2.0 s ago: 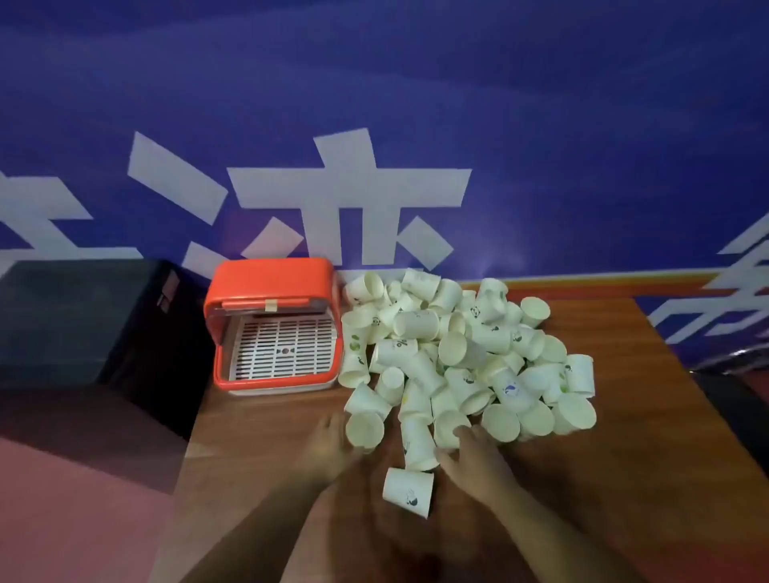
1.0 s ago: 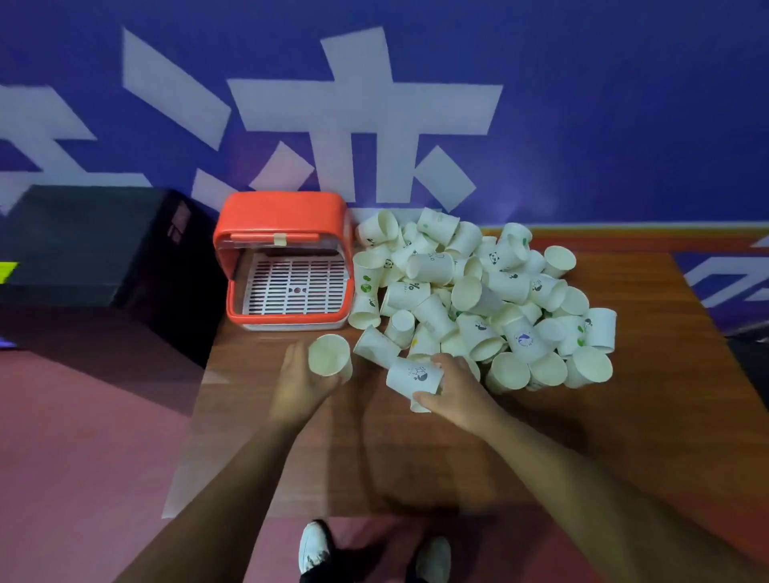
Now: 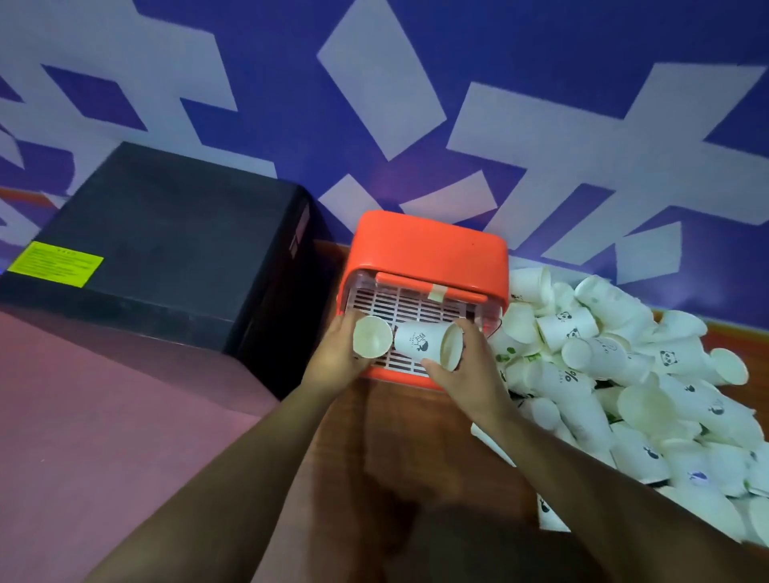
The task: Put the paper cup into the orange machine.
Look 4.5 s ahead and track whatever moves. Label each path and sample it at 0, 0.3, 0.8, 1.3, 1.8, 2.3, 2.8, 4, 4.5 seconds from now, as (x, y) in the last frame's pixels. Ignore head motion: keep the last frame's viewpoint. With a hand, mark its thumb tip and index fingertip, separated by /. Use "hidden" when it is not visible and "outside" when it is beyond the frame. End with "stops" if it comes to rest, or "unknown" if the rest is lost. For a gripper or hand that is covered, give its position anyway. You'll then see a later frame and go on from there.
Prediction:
white paper cup: (373, 338) (374, 329) (360, 326) (361, 334) hidden hidden hidden hidden hidden
white paper cup with dark print: (429, 344) (414, 328) (389, 318) (388, 318) (371, 337) (377, 340) (377, 340) (377, 340) hidden
white paper cup: (490, 442) (490, 442) (490, 442) (490, 442) (490, 442) (490, 442) (510, 451) (434, 380) (376, 330)
white paper cup: (552, 514) (552, 514) (552, 514) (552, 514) (552, 514) (552, 514) (555, 490) (509, 373) (465, 359)
left hand: (373, 358)/(368, 323) (378, 347)/(367, 313) (362, 325)/(362, 311) (345, 338)/(354, 314) (336, 333)/(352, 319) (426, 434)/(414, 411) (501, 451)/(522, 417) (459, 398)/(419, 359) (396, 354)/(376, 301)
right hand: (422, 363)/(450, 324) (412, 348)/(435, 311) (380, 340)/(397, 292) (376, 339)/(396, 292) (365, 360)/(376, 307) (514, 444)/(529, 409) (550, 531)/(569, 510) (508, 406)/(501, 366) (461, 376)/(480, 336)

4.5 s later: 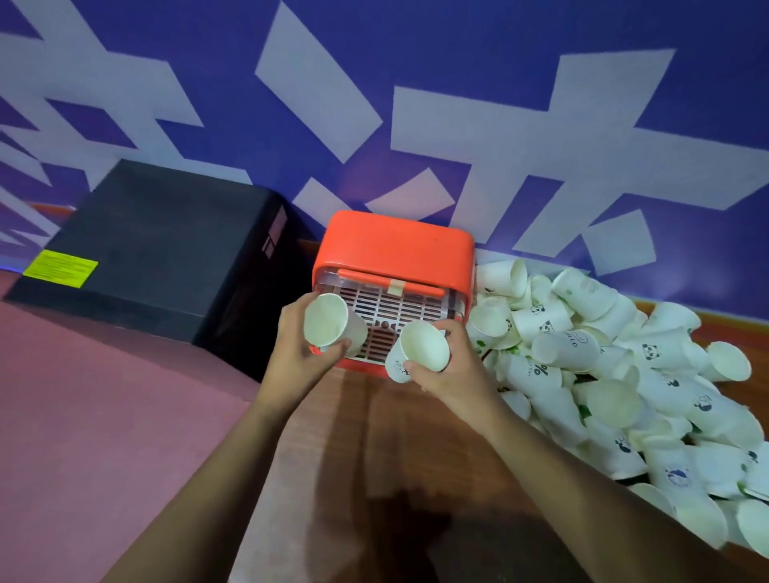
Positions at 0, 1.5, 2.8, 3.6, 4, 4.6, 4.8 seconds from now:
white paper cup: (418, 351) (349, 329) (344, 328) (344, 328) (344, 328) hidden hidden
white paper cup with blue logo: hidden hidden (510, 426) (477, 421) (368, 399) (336, 317) (337, 325)
white paper cup: hidden hidden (592, 517) (558, 437) (441, 387) (407, 334) (393, 327)
left hand: (348, 345)/(326, 296) (332, 346)/(333, 312) (514, 434)/(503, 388) (487, 466)/(457, 372) (379, 406)/(357, 356) (335, 338)/(333, 297) (342, 342)/(332, 301)
right hand: (405, 366)/(430, 329) (348, 348)/(367, 305) (601, 486)/(636, 462) (556, 446)/(591, 402) (431, 396)/(466, 353) (397, 343)/(430, 310) (384, 337)/(414, 303)

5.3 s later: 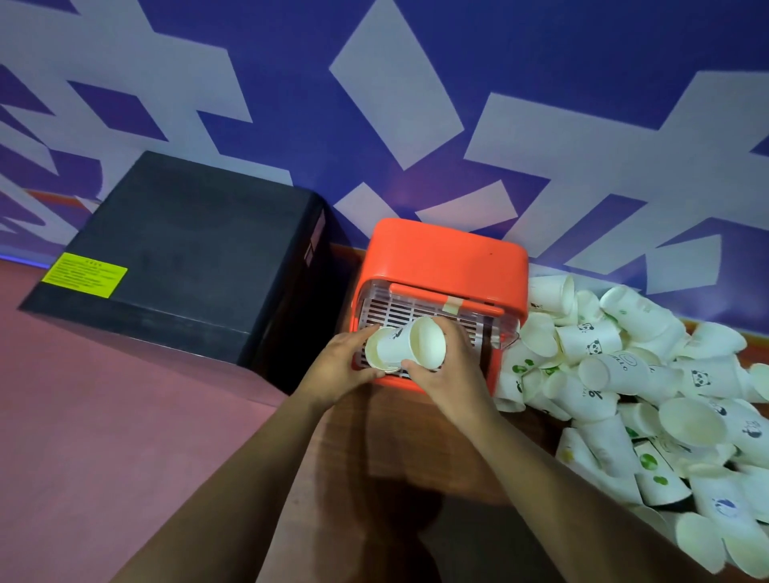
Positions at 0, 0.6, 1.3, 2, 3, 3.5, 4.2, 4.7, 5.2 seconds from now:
white paper cup: (412, 344) (391, 347) (397, 347) (397, 347) hidden hidden hidden hidden hidden
white paper cup with yellow print: (574, 452) hidden hidden (580, 462) (425, 386) (387, 340) (381, 346) hidden hidden
white paper cup with dark print: (645, 534) (645, 534) (645, 534) (642, 534) (552, 425) (501, 355) (428, 347) (392, 346) (399, 348)
left hand: (381, 375)/(376, 325) (374, 363)/(378, 324) (435, 432)/(435, 426) (600, 485)/(559, 461) (447, 414)/(408, 371) (404, 360)/(383, 316) (383, 377)/(383, 326) (374, 368)/(383, 332) (365, 395)/(361, 389)
right hand: (406, 363)/(429, 319) (386, 374)/(391, 322) (550, 438)/(558, 403) (632, 567)/(647, 544) (559, 429)/(579, 393) (499, 367)/(524, 330) (422, 373)/(440, 319) (390, 376)/(395, 316) (483, 415)/(491, 375)

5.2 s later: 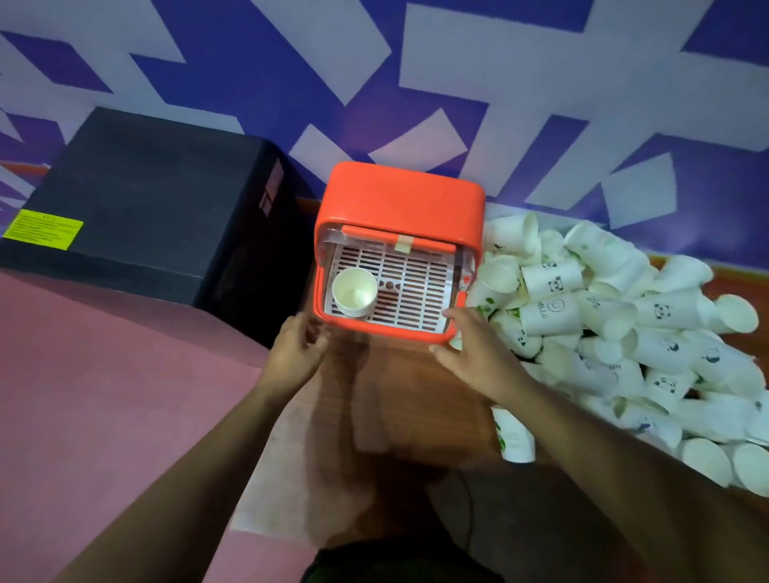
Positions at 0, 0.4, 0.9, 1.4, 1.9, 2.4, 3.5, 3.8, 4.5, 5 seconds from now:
white paper cup with green print: (513, 434) (513, 429) (504, 426) (561, 414) (521, 355) (328, 278) (346, 294) hidden hidden hidden
white paper cup: (653, 455) (653, 455) (653, 455) (647, 453) (657, 375) (446, 282) (368, 278) (357, 292) stops
left hand: (325, 336)/(321, 330) (473, 422)/(468, 411) (543, 443)/(508, 413) (616, 439)/(569, 398) (558, 391)/(542, 327) (349, 310)/(322, 261) (340, 312)/(337, 277) (336, 297)/(347, 278) (383, 359)/(385, 357) (473, 347)/(484, 315)
right hand: (432, 345)/(442, 309) (529, 432)/(535, 413) (558, 451)/(551, 429) (640, 500)/(650, 494) (635, 392)/(642, 405) (436, 295)/(459, 243) (361, 302)/(373, 247) (355, 312)/(358, 258) (491, 357)/(500, 331) (529, 395)/(536, 371)

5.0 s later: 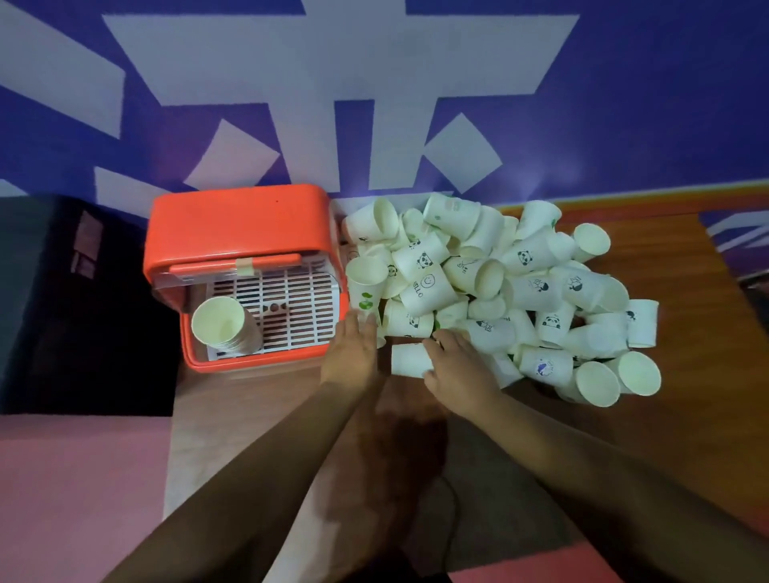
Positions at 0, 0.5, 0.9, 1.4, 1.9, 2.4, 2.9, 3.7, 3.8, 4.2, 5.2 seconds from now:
white paper cup: (370, 331) (372, 363) (373, 386) (319, 370) (165, 326) (221, 324) (224, 329) hidden hidden hidden hidden
white paper cup: (411, 359) (410, 367) (415, 369) (392, 340) (270, 319) (245, 305) (211, 312) (208, 328) stops
white HELLO paper cup: (459, 391) (459, 391) (459, 391) (459, 391) (459, 391) (459, 391) (459, 391) (459, 391) (459, 391) (459, 391) (430, 373)
left hand: (364, 348)/(368, 312) (356, 373)/(376, 341) (354, 399)/(379, 363) (333, 393)/(306, 348) (183, 352)/(138, 320) (223, 353)/(201, 310) (226, 357)/(210, 309) (213, 361)/(199, 312) (211, 367)/(196, 316) (290, 396)/(283, 393) (434, 375)/(427, 375)
right hand: (429, 377)/(431, 351) (430, 382)/(425, 345) (431, 385)/(427, 349) (396, 369)/(413, 324) (263, 346)/(290, 301) (229, 332)/(254, 273) (200, 342)/(196, 280) (213, 354)/(211, 301) (222, 354)/(224, 296) (402, 363)/(411, 326) (508, 358)/(513, 325)

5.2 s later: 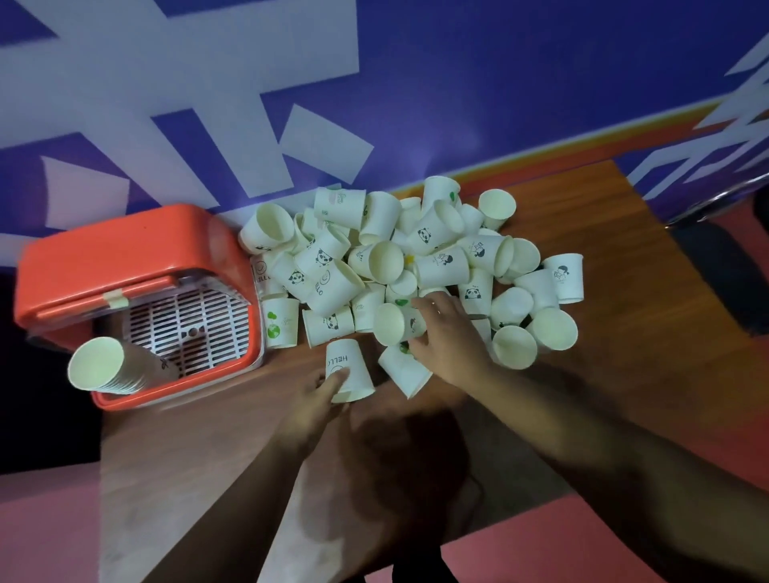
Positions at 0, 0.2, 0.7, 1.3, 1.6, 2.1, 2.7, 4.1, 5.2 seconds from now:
white HELLO paper cup: (348, 369) (338, 367) (305, 371) (131, 392) outside outside (82, 362) hidden hidden
white paper cup: (396, 323) (390, 330) (392, 327) (187, 353) (122, 349) (99, 325) (86, 338) (104, 357) (119, 319)
left hand: (347, 370)/(346, 372) (335, 371)/(336, 372) (306, 372)/(314, 366) (142, 386)/(172, 365) (36, 422)/(52, 386) (41, 395)/(3, 365) (124, 387)/(103, 333) (106, 384)/(103, 347) (107, 353)/(107, 337)
right hand: (414, 341)/(416, 307) (391, 347)/(397, 306) (398, 303)/(399, 310) (173, 383)/(171, 315) (112, 366)/(139, 310) (99, 351)/(112, 294) (89, 365)/(98, 307) (105, 388)/(113, 324) (143, 343)/(166, 319)

